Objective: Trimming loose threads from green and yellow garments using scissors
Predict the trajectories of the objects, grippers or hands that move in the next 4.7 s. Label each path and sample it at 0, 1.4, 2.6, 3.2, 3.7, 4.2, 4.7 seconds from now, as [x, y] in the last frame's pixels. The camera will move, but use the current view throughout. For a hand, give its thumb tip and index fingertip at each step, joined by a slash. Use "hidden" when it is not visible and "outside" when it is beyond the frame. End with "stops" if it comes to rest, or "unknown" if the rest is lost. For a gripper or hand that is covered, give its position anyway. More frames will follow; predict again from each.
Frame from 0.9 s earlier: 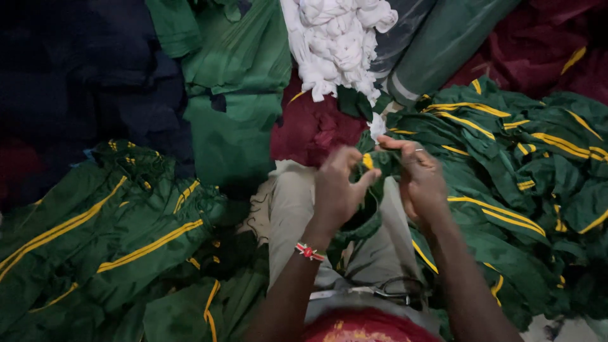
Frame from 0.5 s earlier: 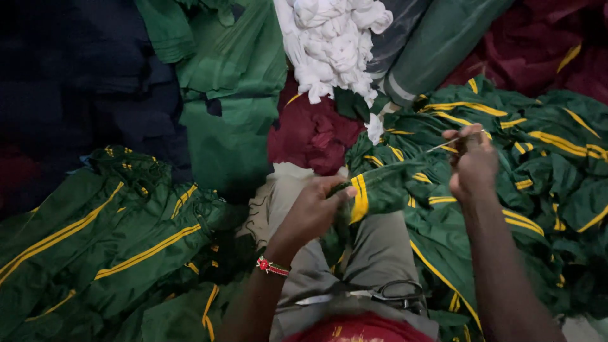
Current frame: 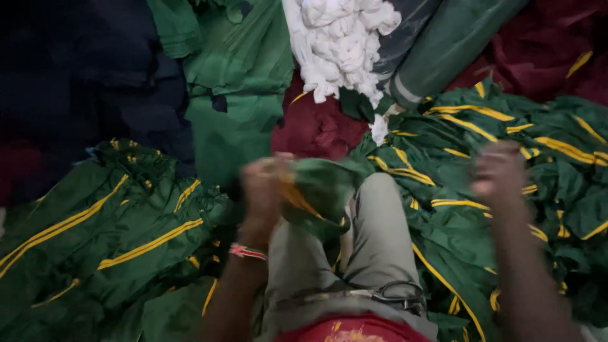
green garment with yellow stripes: [321, 193] [363, 206] [359, 198] [401, 211] [352, 223] [346, 216] [346, 216]
black-handled metal scissors: [366, 294] [366, 294] [366, 294] [366, 294] [348, 298] [355, 285] [353, 247]
left hand: [286, 167]/[280, 162] [317, 134]/[320, 131] [304, 140]/[295, 149] [346, 159]/[355, 181] [319, 194]/[323, 202] [282, 217]/[286, 222] [286, 221]/[283, 209]
right hand: [483, 154]/[487, 164] [408, 180]/[432, 182] [423, 226]/[438, 227] [519, 212]/[494, 212] [381, 298]/[382, 302] [391, 307]/[389, 290] [365, 285]/[375, 277]

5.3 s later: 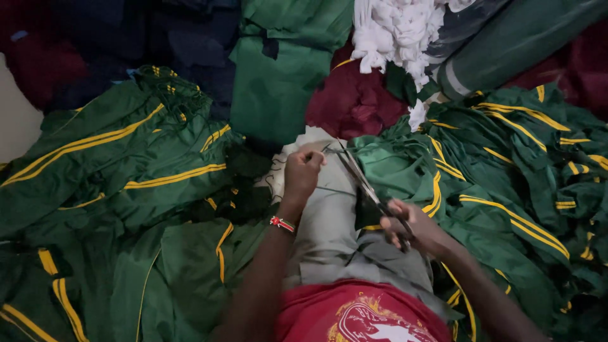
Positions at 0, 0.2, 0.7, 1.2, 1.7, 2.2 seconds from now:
green garment with yellow stripes: [399, 176] [399, 176] [399, 176] [399, 176] [399, 176] [416, 157]
black-handled metal scissors: [371, 193] [389, 204] [362, 177] [370, 253] [377, 253] [377, 253]
left hand: [322, 155]/[325, 164] [333, 150]/[335, 157] [339, 157]/[339, 168] [354, 150]/[357, 156] [463, 149]/[455, 153] [428, 103]/[427, 104]
right hand: [376, 224]/[398, 218] [397, 239]/[415, 235] [356, 204]/[384, 191] [415, 273]/[414, 251] [433, 169]/[437, 174] [402, 194]/[415, 205]

